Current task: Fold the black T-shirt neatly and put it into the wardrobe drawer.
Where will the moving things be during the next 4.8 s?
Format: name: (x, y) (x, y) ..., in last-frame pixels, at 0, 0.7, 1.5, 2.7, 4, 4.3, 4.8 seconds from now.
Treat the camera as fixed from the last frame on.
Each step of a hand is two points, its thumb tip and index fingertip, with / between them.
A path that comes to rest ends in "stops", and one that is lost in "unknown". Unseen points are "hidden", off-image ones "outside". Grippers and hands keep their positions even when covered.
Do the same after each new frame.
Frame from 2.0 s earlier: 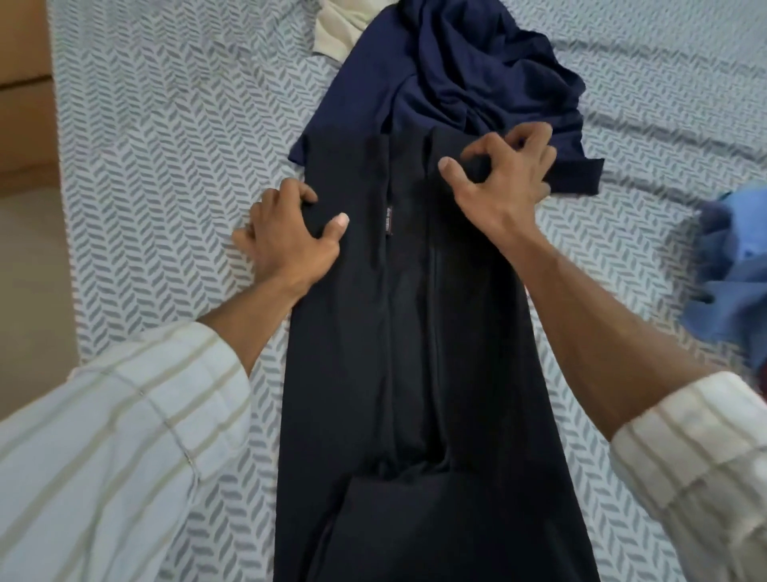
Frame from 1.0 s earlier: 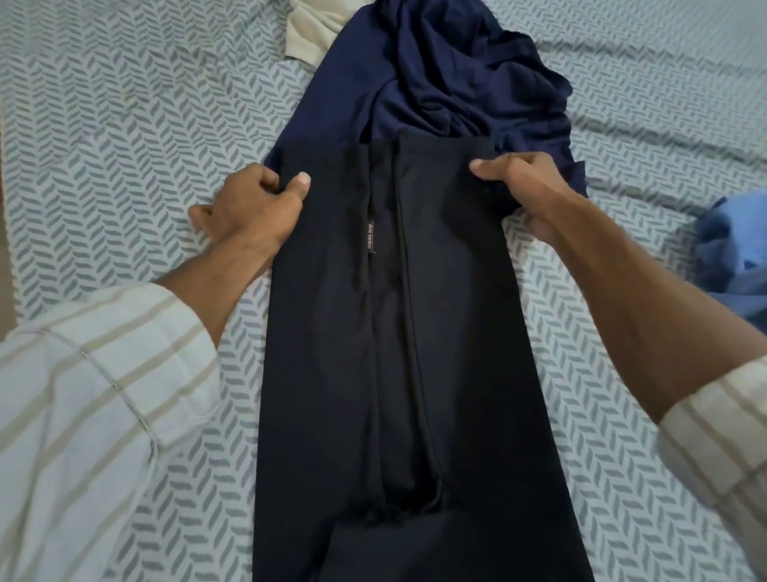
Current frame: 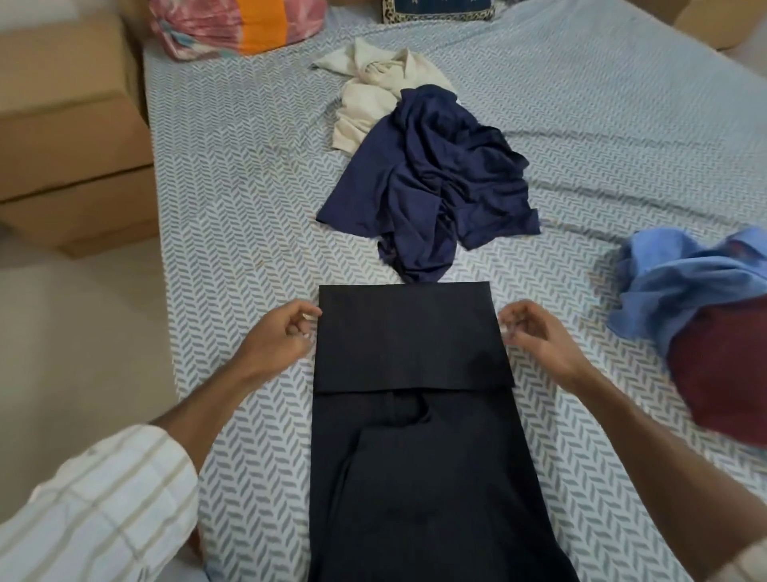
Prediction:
black polo T-shirt: (419, 438) (419, 447) (443, 575) (439, 555) (394, 481) (401, 508) (400, 502)
left hand: (296, 344)/(321, 321) (333, 292)/(319, 289) outside (373, 562)/(358, 518) outside/(312, 569) outside (313, 488)/(276, 492)
right hand: (501, 342)/(498, 320) (471, 294)/(483, 291) outside (495, 579)/(501, 497) (485, 533)/(479, 516) outside (455, 462)/(473, 454)

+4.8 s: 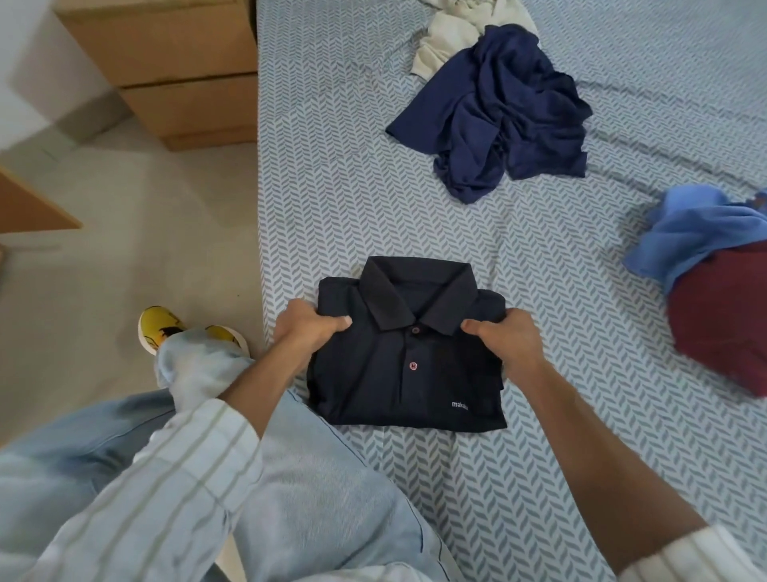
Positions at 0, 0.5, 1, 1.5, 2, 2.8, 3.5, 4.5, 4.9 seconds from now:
black polo T-shirt: (411, 350) (408, 348) (408, 358) (354, 365) (195, 239) (13, 67) hidden hidden outside
left hand: (350, 317)/(322, 320) (348, 305)/(347, 295) (341, 340)/(344, 306) (269, 308)/(271, 266) (150, 231)/(152, 190) (11, 130)/(27, 95) unknown
right hand: (461, 322)/(476, 323) (461, 317)/(460, 307) (462, 337)/(458, 308) (436, 292)/(427, 257) (321, 207)/(312, 178) (183, 113)/(177, 83) outside outside outside

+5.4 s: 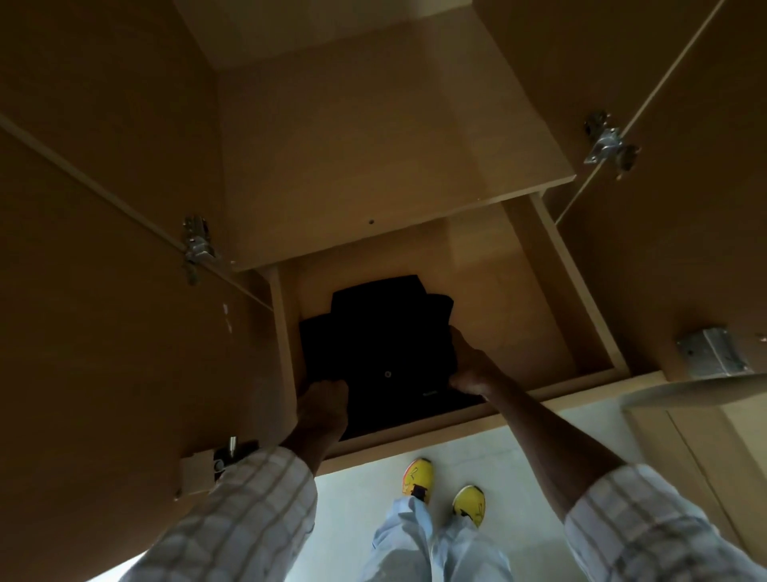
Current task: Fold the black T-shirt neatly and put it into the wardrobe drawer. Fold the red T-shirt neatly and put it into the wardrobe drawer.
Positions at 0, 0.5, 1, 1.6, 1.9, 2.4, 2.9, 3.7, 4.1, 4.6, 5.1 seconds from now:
black polo T-shirt: (381, 356) (389, 352) (397, 419) hidden hidden hidden hidden hidden hidden hidden hidden
left hand: (334, 396)/(333, 387) (400, 375)/(398, 345) outside outside outside outside outside outside outside outside outside
right hand: (441, 377)/(444, 322) (501, 376)/(503, 354) outside outside outside outside outside outside outside outside outside

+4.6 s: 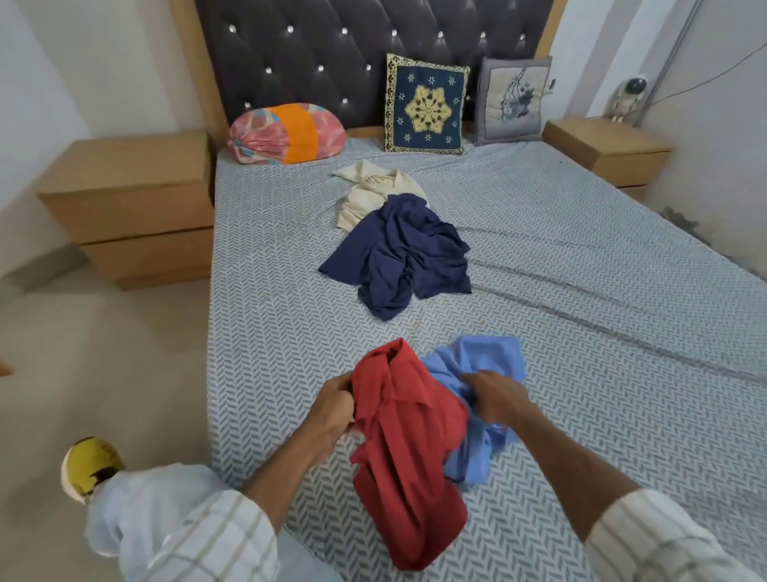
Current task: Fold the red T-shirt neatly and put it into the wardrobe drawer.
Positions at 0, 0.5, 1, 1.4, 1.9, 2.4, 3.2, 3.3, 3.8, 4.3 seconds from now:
red polo T-shirt: (405, 444) (406, 413) (371, 401) (373, 339) (390, 330) (364, 344) (361, 257) (369, 248) (360, 237) (382, 178)
light blue T-shirt: (482, 390) (673, 422) (736, 502) stops
left hand: (355, 394)/(378, 386) (360, 376)/(383, 362) (339, 318)/(353, 320) (364, 318)/(342, 282) (303, 306)/(299, 300) (344, 277)/(339, 246) (285, 129)/(287, 109) (261, 71)/(284, 74) (227, 32)/(205, 23) outside
right hand: (460, 400)/(448, 363) (664, 428)/(665, 430) (377, 348)/(396, 356) (400, 248)/(395, 255) (427, 245)/(428, 231) (361, 230)/(374, 227) (492, 23)/(508, 89) outside/(507, 73) (520, 169)/(543, 134) outside

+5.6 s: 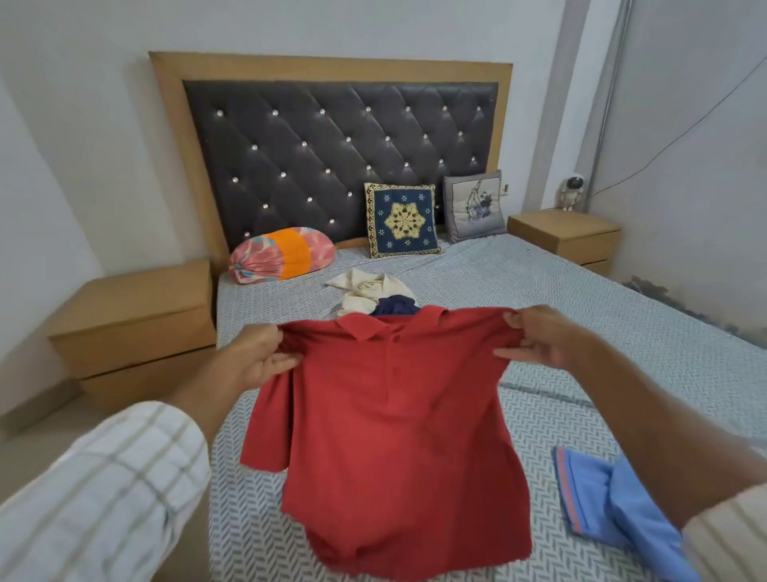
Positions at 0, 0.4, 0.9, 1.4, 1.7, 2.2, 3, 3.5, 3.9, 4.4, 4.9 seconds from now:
red polo T-shirt: (398, 432) (393, 211) (398, 338) (404, 511) (401, 504) (397, 500) (409, 545) (405, 513) (407, 514) (431, 484) (466, 453)
left hand: (277, 346)/(288, 335) (248, 110)/(260, 94) (253, 353)/(261, 354) outside outside outside outside outside outside (560, 560)/(554, 556) (583, 496)/(583, 487)
right hand: (500, 322)/(497, 326) (532, 100)/(527, 94) (537, 334)/(530, 343) outside outside outside outside (574, 537)/(583, 556) (649, 534)/(652, 546) (645, 546)/(648, 563) (646, 549)/(654, 568)

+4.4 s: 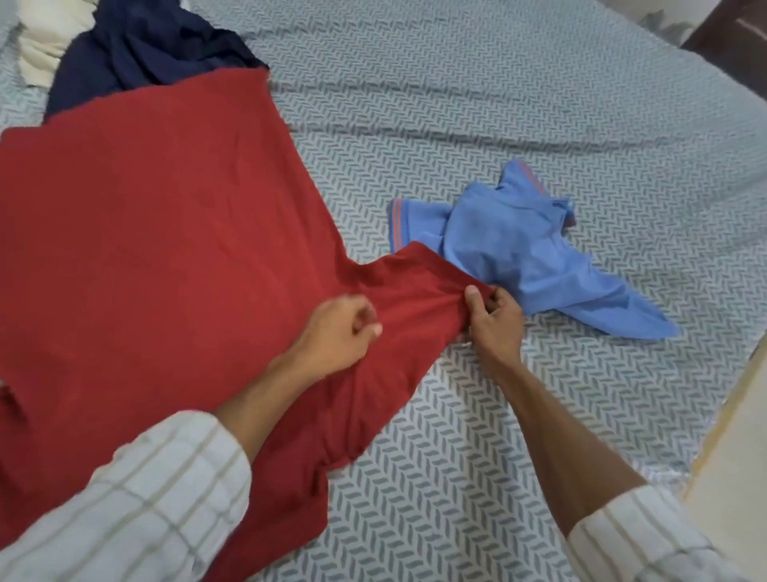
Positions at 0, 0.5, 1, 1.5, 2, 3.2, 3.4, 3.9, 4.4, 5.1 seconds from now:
red polo T-shirt: (180, 300) (244, 240) (163, 301) (138, 366) (132, 383) (66, 355) (64, 359) (63, 368) (119, 338) (117, 310)
left hand: (378, 328)/(373, 326) (416, 250)/(417, 240) (342, 349)/(343, 294) (160, 472)/(166, 426) outside outside outside outside outside outside
right hand: (470, 286)/(471, 303) (472, 288)/(476, 304) (464, 291)/(473, 299) (328, 399)/(335, 353) outside/(2, 547) outside outside outside outside outside

